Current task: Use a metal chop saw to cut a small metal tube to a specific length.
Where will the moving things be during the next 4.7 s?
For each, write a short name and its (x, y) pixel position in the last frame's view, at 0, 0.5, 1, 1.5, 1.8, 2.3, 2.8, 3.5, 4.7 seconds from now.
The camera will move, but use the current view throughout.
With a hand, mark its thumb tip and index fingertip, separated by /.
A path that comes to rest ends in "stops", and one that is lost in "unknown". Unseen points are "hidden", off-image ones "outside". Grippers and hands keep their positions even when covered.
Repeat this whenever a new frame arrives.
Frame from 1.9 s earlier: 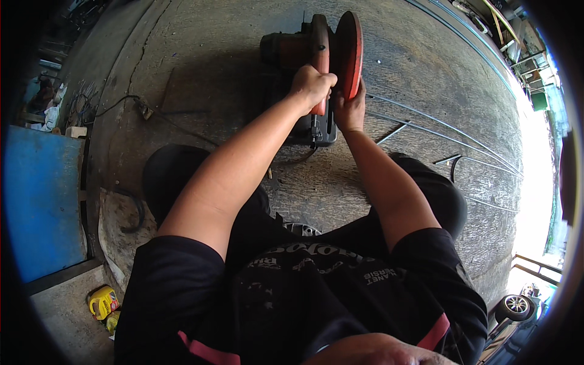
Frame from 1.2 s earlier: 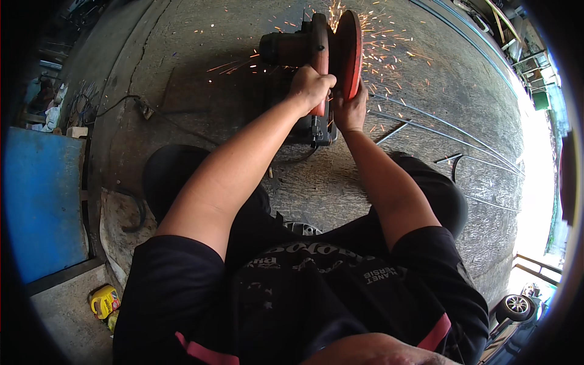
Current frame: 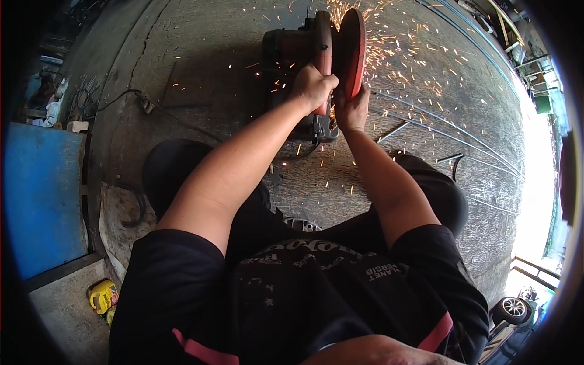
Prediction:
red and black chop saw: (320, 53) (321, 54) (320, 54) (320, 54) (322, 55) (321, 54) (319, 59) (323, 40) (327, 21)
left hand: (332, 82)/(328, 78) (334, 82)/(328, 81) (334, 82)/(328, 77) (332, 84)/(327, 84) (334, 85)/(329, 87) (333, 86)/(328, 82) (330, 98)/(323, 88) (344, 49)/(341, 54) outside
right hand: (341, 88)/(361, 79) (340, 89)/(361, 79) (340, 91)/(361, 79) (340, 92)/(360, 80) (340, 91)/(361, 81) (339, 93)/(361, 82) (337, 104)/(357, 91) (348, 68)/(367, 58) outside

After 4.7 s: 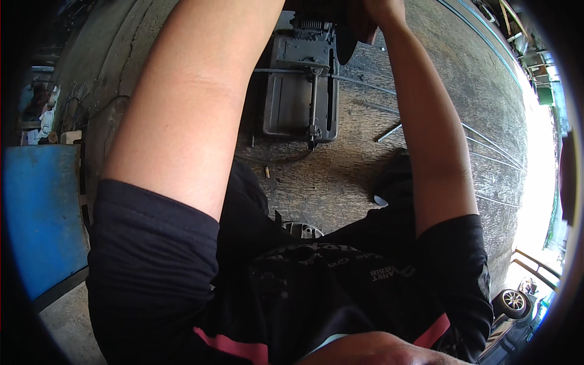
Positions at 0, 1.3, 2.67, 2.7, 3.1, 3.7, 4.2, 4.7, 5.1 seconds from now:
red and black chop saw: (321, 13) (318, 29) stops
left hand: outside (321, 131)/(302, 129) (312, 141)/(304, 142) (310, 141)/(303, 142) (312, 146)/(305, 144) (316, 150)/(292, 136) (310, 156)/(290, 135) (288, 146)/(268, 141) (307, 166)/(294, 134)
right hand: outside (321, 150)/(329, 149) (308, 143)/(304, 144) (307, 144)/(306, 145) (316, 142)/(313, 141) (336, 133)/(322, 140) (333, 135)/(316, 146) (343, 141)/(333, 148) (340, 141)/(331, 148)

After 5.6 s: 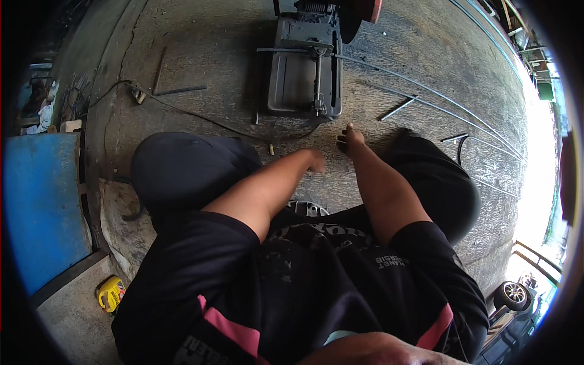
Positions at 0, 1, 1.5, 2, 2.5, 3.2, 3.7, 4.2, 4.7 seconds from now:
left hand: (320, 174)/(317, 170) (317, 149)/(318, 139) (316, 154)/(317, 144) (307, 170)/(302, 167) (305, 147)/(305, 131) (306, 174)/(302, 172) (315, 154)/(330, 138) (306, 149)/(318, 120) (317, 157)/(321, 150)

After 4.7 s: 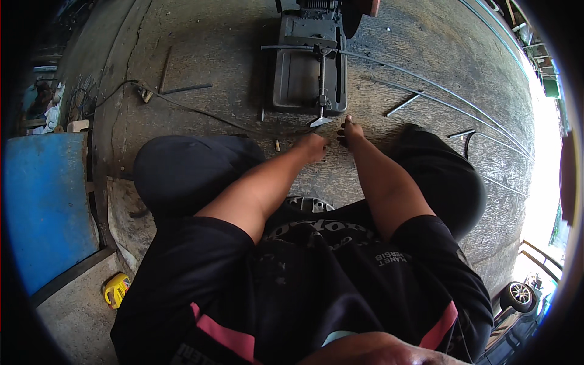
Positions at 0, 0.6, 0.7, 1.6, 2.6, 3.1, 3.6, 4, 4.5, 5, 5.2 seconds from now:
short metal tube: (297, 47) (297, 47) (297, 47) (297, 47) (299, 51) (297, 54) (291, 52) (280, 52) (258, 14) outside outside
left hand: (323, 153)/(327, 146) (317, 158)/(320, 155) (323, 150)/(331, 144) (303, 151)/(295, 153) (276, 55)/(273, 65) (274, 50)/(275, 57) (265, 53)/(270, 59) (253, 54)/(260, 52) (213, 16)/(220, 11) outside outside
right hand: (347, 114)/(340, 125) (346, 115)/(339, 125) (347, 114)/(340, 125) (344, 105)/(347, 113) (298, 54)/(293, 54) (295, 54)/(288, 54) (298, 49)/(290, 52) (290, 48)/(286, 52) (271, 13)/(261, 17) outside/(303, 16) outside

